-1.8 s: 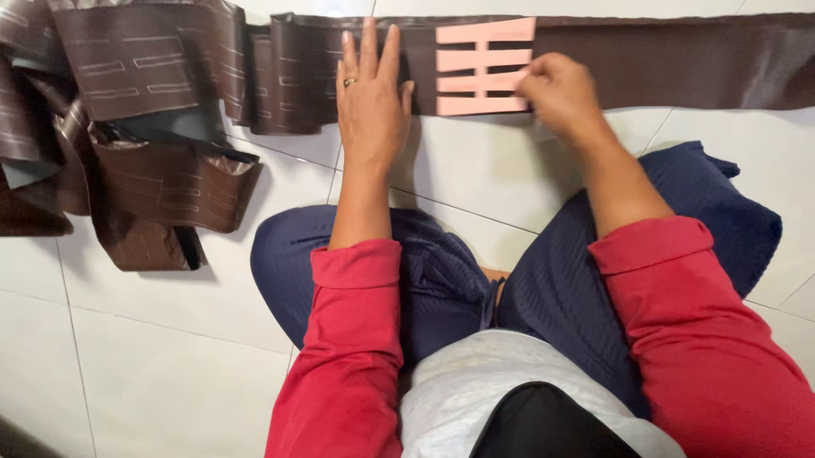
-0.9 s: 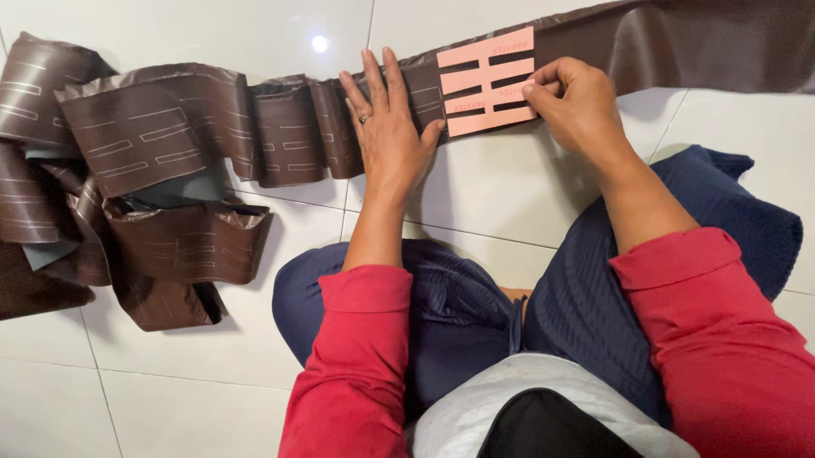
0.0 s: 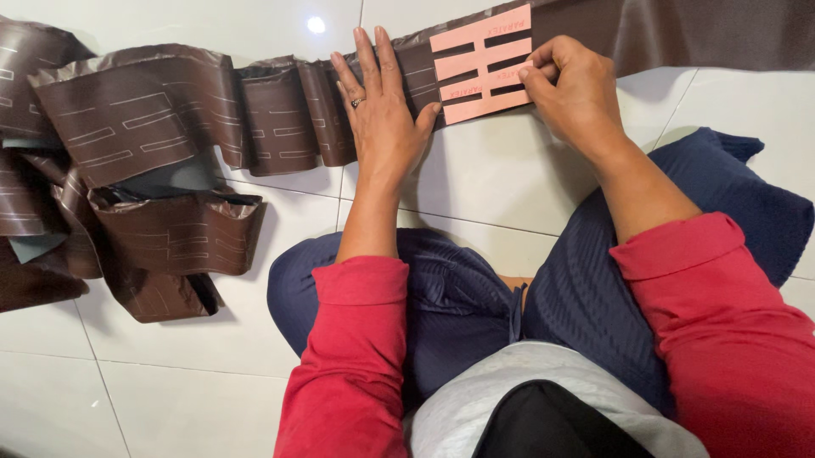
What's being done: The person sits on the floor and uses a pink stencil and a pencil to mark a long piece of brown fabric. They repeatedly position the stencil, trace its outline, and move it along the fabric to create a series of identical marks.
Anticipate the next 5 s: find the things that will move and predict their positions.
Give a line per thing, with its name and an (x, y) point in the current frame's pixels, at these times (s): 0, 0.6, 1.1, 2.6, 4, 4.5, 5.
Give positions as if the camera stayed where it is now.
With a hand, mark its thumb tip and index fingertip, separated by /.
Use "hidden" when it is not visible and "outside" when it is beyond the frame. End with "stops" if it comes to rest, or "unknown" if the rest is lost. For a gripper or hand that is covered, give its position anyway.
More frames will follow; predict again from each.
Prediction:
pink slotted stencil: (483, 64) (480, 64) (477, 66) (478, 66) (492, 59) (498, 63) (501, 68)
thin yellow pencil: hidden hidden hidden hidden hidden (489, 60) (464, 78)
left hand: (438, 109)/(375, 29) (444, 119)/(372, 31) (442, 119)/(369, 31) (442, 121)/(370, 30) (528, 153)/(518, 82) (523, 144)/(503, 86) (511, 155)/(499, 99)
right hand: (525, 67)/(536, 66) (544, 59)/(555, 57) (528, 76)/(551, 59) (531, 76)/(552, 59) (544, 63)/(566, 51) (510, 59)/(500, 58) (482, 91)/(475, 84)

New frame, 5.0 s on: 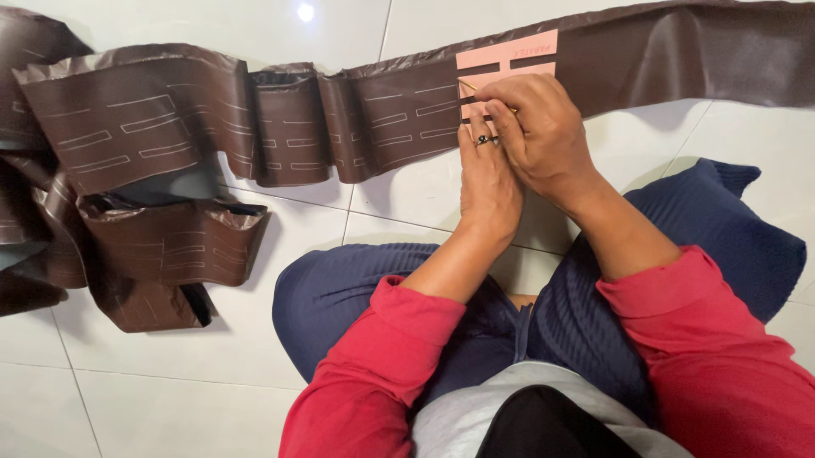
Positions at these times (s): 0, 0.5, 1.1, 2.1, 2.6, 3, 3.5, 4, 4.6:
thin yellow pencil: (476, 89) (485, 82) (537, 66) (581, 67) (580, 69) (532, 92) (580, 80) (579, 94) (514, 92)
left hand: (512, 164)/(503, 109) (511, 162)/(506, 107) (520, 161)/(521, 94) (509, 158)/(518, 91) (508, 159)/(519, 94) (509, 164)/(517, 95) (509, 160)/(518, 92) (507, 162)/(518, 92) (517, 162)/(514, 101)
right hand: (494, 103)/(487, 96) (506, 87)/(499, 83) (559, 59)/(549, 68) (601, 57)/(588, 71) (596, 63)/(584, 73) (546, 87)/(538, 97) (601, 77)/(588, 84) (595, 79)/(586, 93) (528, 89)/(524, 89)

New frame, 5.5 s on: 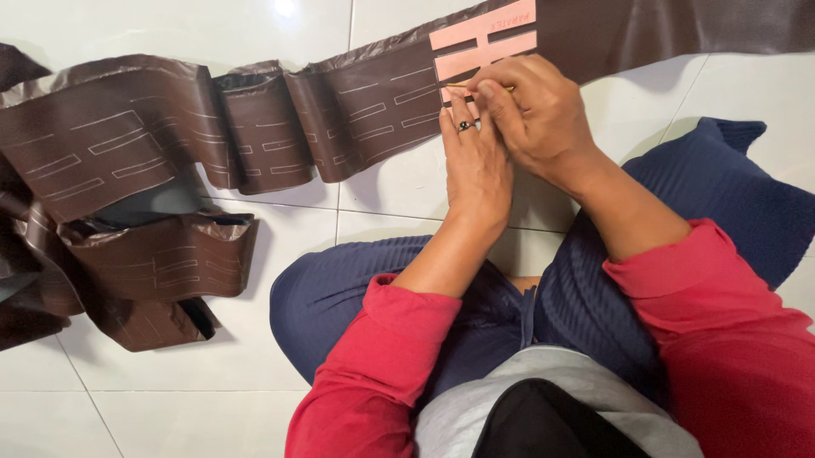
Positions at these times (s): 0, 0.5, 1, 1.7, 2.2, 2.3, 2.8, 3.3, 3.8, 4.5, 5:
thin yellow pencil: (469, 85) (500, 71) (505, 77) (559, 75) (552, 72) (535, 76) (536, 90) (558, 91) (535, 96) (546, 83) (471, 107)
left hand: (501, 150)/(493, 91) (501, 143)/(499, 78) (500, 139)/(495, 84) (473, 109)/(478, 105) (457, 105)/(467, 97) (459, 105)/(468, 96) (461, 102)/(470, 95) (454, 99)/(469, 91) (459, 103)/(470, 86) (471, 100)/(473, 105) (507, 169)/(499, 120)
right hand: (488, 84)/(484, 85) (518, 64)/(515, 72) (534, 61)/(525, 74) (580, 68)/(572, 77) (566, 65)/(563, 72) (553, 68)/(551, 75) (552, 84)/(546, 88) (572, 87)/(569, 92) (546, 95)/(545, 99) (567, 67)/(556, 83) (489, 106)/(487, 106)

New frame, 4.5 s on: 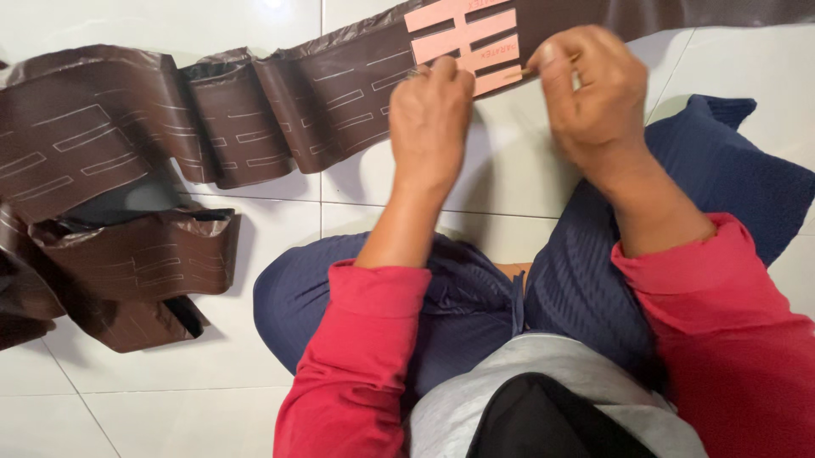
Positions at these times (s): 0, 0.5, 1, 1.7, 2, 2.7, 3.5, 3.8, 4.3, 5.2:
pink slotted stencil: (465, 42) (472, 49) (474, 49) (476, 48) (478, 47) (459, 37) (450, 51) (502, 4) (500, 20) (443, 50)
thin yellow pencil: (528, 71) (454, 98) (453, 92) (468, 79) (482, 75) hidden hidden hidden hidden hidden
long brown fabric strip: (265, 117) (265, 117) (265, 117) (265, 117) (265, 117) (290, 94) (285, 88) (284, 84) (227, 130) (262, 151)
left hand: (456, 90)/(458, 96) (496, 159)/(486, 110) (497, 158)/(491, 106) (500, 148)/(482, 103) (499, 151)/(491, 109) (440, 85)/(395, 21) (416, 91)/(373, 14) (408, 83)/(368, 9) (313, 90)/(274, 59) (395, 112)/outside
right hand: (548, 54)/(539, 71) (472, 96)/(470, 96) (469, 92)/(467, 88) (482, 74)/(482, 75) (505, 60)/(497, 72) (476, 61)/outside (468, 67)/outside outside outside (468, 14)/outside

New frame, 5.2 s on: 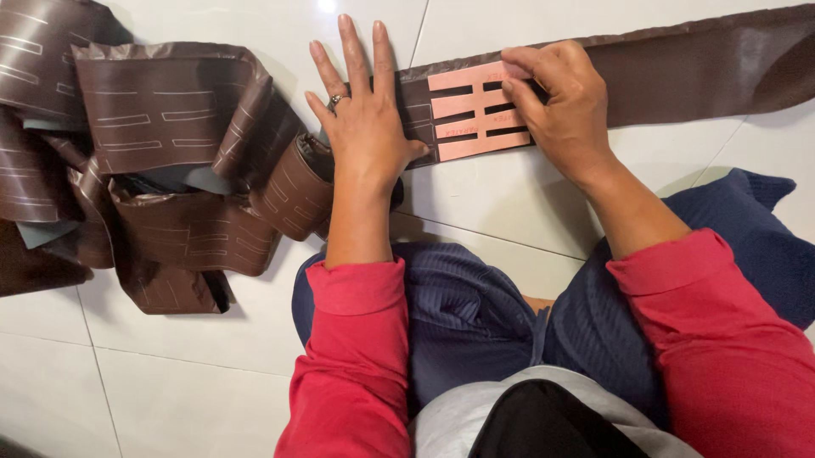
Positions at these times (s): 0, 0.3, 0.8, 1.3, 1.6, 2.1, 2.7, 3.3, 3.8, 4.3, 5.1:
left hand: (422, 154)/(376, 21) (423, 156)/(378, 25) (426, 146)/(378, 24) (433, 142)/(380, 21) (434, 146)/(381, 21) (430, 153)/(389, 22) (436, 145)/(387, 22) (439, 143)/(387, 20) stops
right hand: (509, 82)/(509, 54) (507, 89)/(508, 64) (512, 94)/(514, 79) (522, 91)/(525, 64) (538, 84)/(543, 62) (533, 73)/(540, 53) (528, 69)/(533, 51) (530, 67)/(535, 49) (532, 69)/(539, 50) (535, 68)/(539, 47) (500, 123)/(499, 84)

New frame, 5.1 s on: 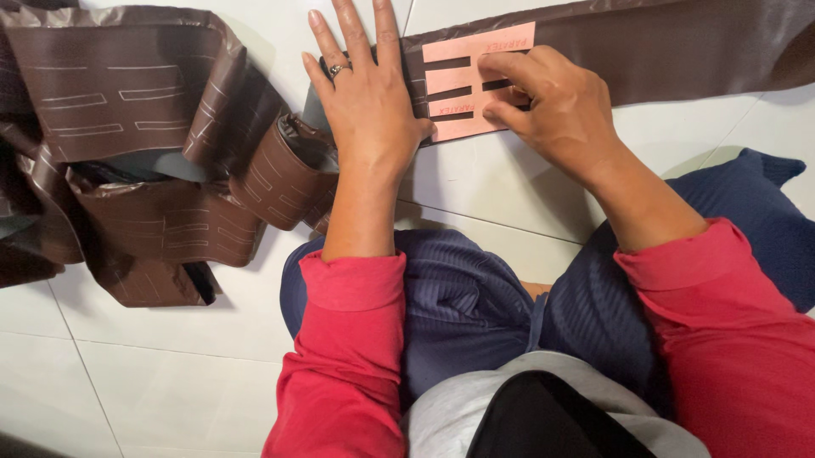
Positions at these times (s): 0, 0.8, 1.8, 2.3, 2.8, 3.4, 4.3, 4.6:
pink slotted stencil: (478, 81) (475, 71) (445, 15) (472, 5) (482, 1) (481, 8) stops
thin yellow pencil: hidden (513, 73) (579, 6) (449, 63) (449, 51) (477, 44) (451, 35) (483, 23)
left hand: (429, 128)/outside (496, 162)/(465, 105) (473, 104)/(473, 38) (508, 119)/(496, 59) (520, 112)/(504, 54) (518, 120)/(508, 62) (524, 127)/(516, 71) (521, 113)/(513, 57)
right hand: (488, 109)/(488, 67) (488, 94)/(487, 56) outside (464, 57)/(459, 57) (465, 47)/(464, 47) (479, 30)/(485, 34) (466, 28)/(466, 27) (496, 10)/(499, 20)

